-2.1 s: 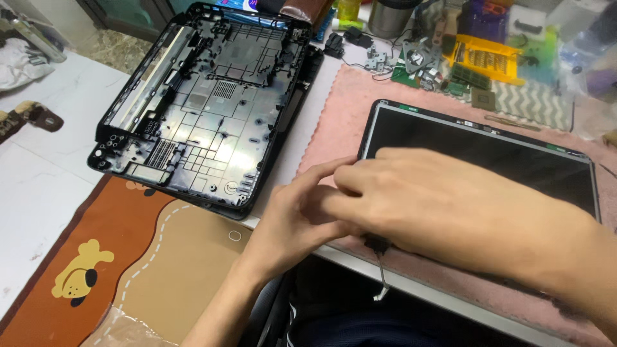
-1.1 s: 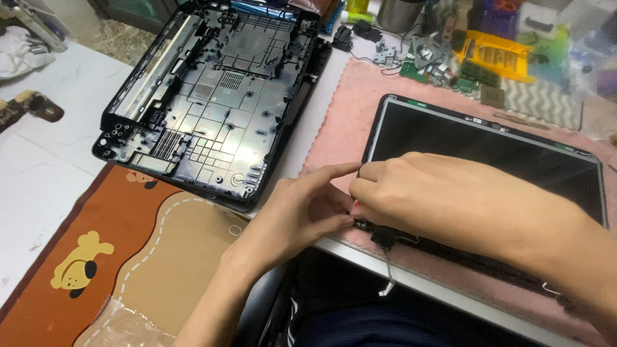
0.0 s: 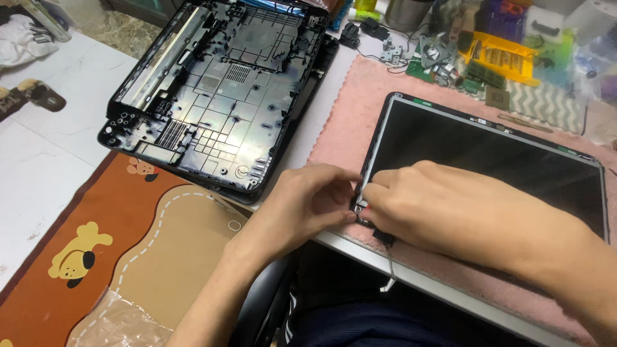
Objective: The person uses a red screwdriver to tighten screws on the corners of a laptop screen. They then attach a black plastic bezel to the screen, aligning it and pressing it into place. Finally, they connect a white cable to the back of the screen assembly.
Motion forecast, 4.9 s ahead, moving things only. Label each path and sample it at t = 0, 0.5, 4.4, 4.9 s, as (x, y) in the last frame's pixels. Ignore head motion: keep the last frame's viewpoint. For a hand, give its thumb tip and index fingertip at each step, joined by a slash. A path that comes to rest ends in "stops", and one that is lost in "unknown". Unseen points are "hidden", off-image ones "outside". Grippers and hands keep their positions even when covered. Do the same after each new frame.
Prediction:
black Dell screen bezel: hidden hidden outside (598, 216)
red screwdriver: (366, 207) (376, 200) outside outside
left hand: (354, 220)/(359, 186) (357, 219)/(352, 213) unknown
right hand: (367, 227)/(405, 220) (370, 213)/(380, 202) outside (543, 215)/(556, 171)

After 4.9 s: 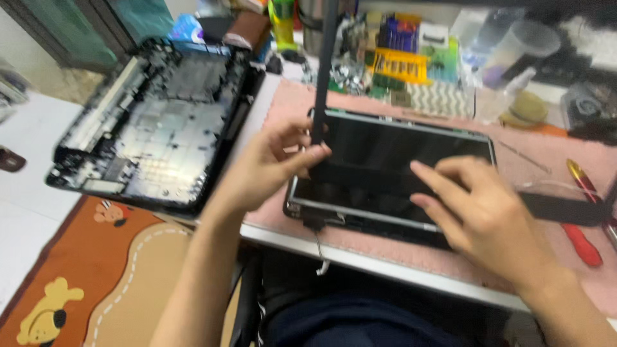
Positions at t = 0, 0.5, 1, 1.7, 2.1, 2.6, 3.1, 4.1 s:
black Dell screen bezel: (453, 193) (409, 178) (396, 181) (395, 209) (398, 218) (396, 225) (396, 224) (397, 230)
left hand: (323, 153)/(321, 133) (297, 142)/(302, 124) (299, 146)/(301, 124) (304, 176)/(287, 179) (305, 185)/(295, 170) (305, 190)/(290, 174) (303, 192)/(287, 178) (290, 201)/(279, 193)
right hand: (423, 199)/(420, 163) (554, 172)/(565, 148) (518, 190)/(525, 168) (505, 215)/(506, 201) (507, 226)/(509, 212) (503, 230)/(507, 223) (503, 229)/(510, 219) (508, 248)/(523, 242)

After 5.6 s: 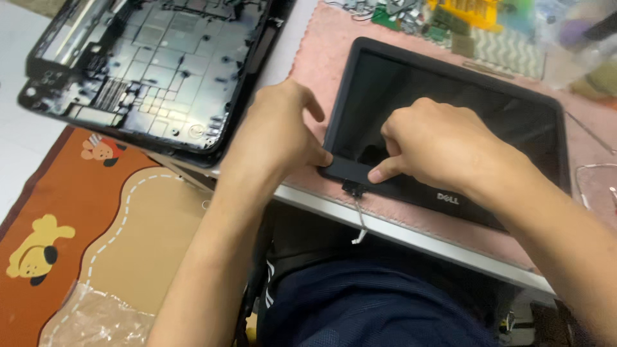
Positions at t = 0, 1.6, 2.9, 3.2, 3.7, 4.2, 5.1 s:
black Dell screen bezel: (447, 199) (450, 203) (428, 206) (434, 201) (444, 199) stops
left hand: (328, 165)/(322, 121) (338, 168)/(317, 149) (296, 173)/(285, 140) (304, 171)/(300, 141) (333, 109)/(338, 103) (398, 124)/(426, 108) (433, 99)/(432, 97)
right hand: (371, 180)/(410, 167) (492, 219)/(536, 208) (579, 190)/outside (567, 138)/outside (553, 107)/(524, 101) (541, 124)/(518, 91) (494, 107)/(471, 82)

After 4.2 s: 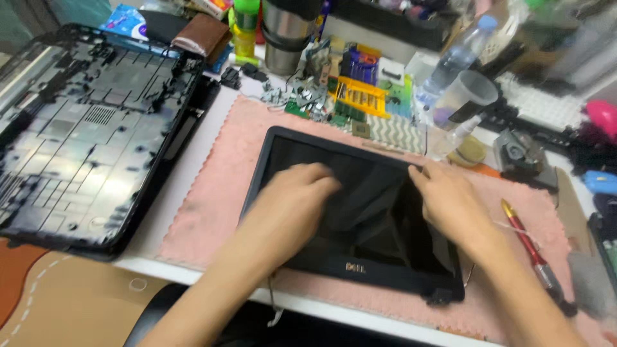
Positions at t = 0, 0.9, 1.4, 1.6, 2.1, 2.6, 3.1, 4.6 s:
black Dell screen bezel: (356, 268) (356, 268) (356, 268) (356, 268) (356, 268) (356, 268) (362, 275) (373, 287)
display cable with white connector: (276, 313) (276, 313) (276, 313) (276, 313) (276, 313) (276, 313) (276, 313) (304, 336)
left hand: (311, 204)/(334, 190) (348, 175)/(348, 173) (337, 175)/(336, 150) (339, 178)/(337, 149) (298, 171)/(291, 156) (260, 163)/(256, 150) (270, 173)/(262, 166) (248, 188)/(283, 192)
right hand: (433, 193)/(412, 166) (395, 181)/(374, 162) (388, 178)/(375, 165) (384, 170)/(383, 171) (375, 176)/(371, 163) (429, 204)/(423, 193) (467, 248)/(459, 222) (436, 235)/(437, 212)

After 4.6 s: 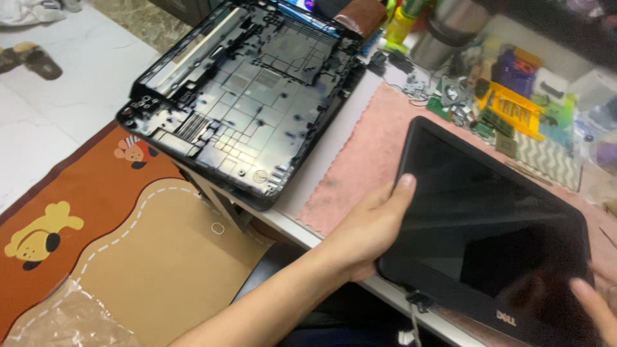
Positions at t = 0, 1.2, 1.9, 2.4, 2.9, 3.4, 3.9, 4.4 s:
laptop screen assembly: (492, 236) (493, 239) (507, 246) (501, 254) (493, 252) (520, 253) (509, 268) (568, 293)
black Dell screen bezel: (505, 318) (527, 320) (521, 327) (515, 337) (521, 346) (529, 309) (507, 329) (552, 330)
left hand: (408, 178)/(436, 191) (419, 158)/(434, 189) (467, 127)/(459, 154) (462, 117)/(459, 130) (518, 101)/(511, 119) (492, 142)/(490, 130) (415, 164)/(417, 168) (456, 205)/(463, 216)
right hand: (574, 285)/(581, 259) (418, 119)/(441, 144) (471, 133)/(463, 128) (587, 181)/(581, 170) outside outside outside outside

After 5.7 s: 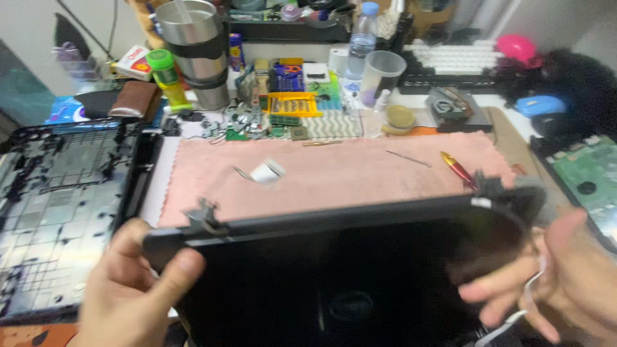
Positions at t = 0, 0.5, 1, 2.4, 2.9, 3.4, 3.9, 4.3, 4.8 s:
laptop screen assembly: (347, 284) (322, 289) (303, 278) (319, 290) (322, 289) (325, 284) (328, 281) (346, 305) hidden
red screwdriver: (455, 224) (455, 224) (455, 224) (455, 224) (455, 224) (455, 224) (455, 224) (466, 225) (478, 225)
display cable with white connector: (263, 173) (256, 226) (265, 230) (261, 252) (282, 221) (289, 248) (295, 252) (285, 254) hidden
left hand: (195, 259)/(164, 261) (240, 271)/(232, 247) (259, 268)/(248, 251) (260, 275)/(247, 260) (260, 280)/(247, 263) (257, 280)/(244, 267) (258, 276)/(252, 262) (255, 295)/(258, 267) unknown

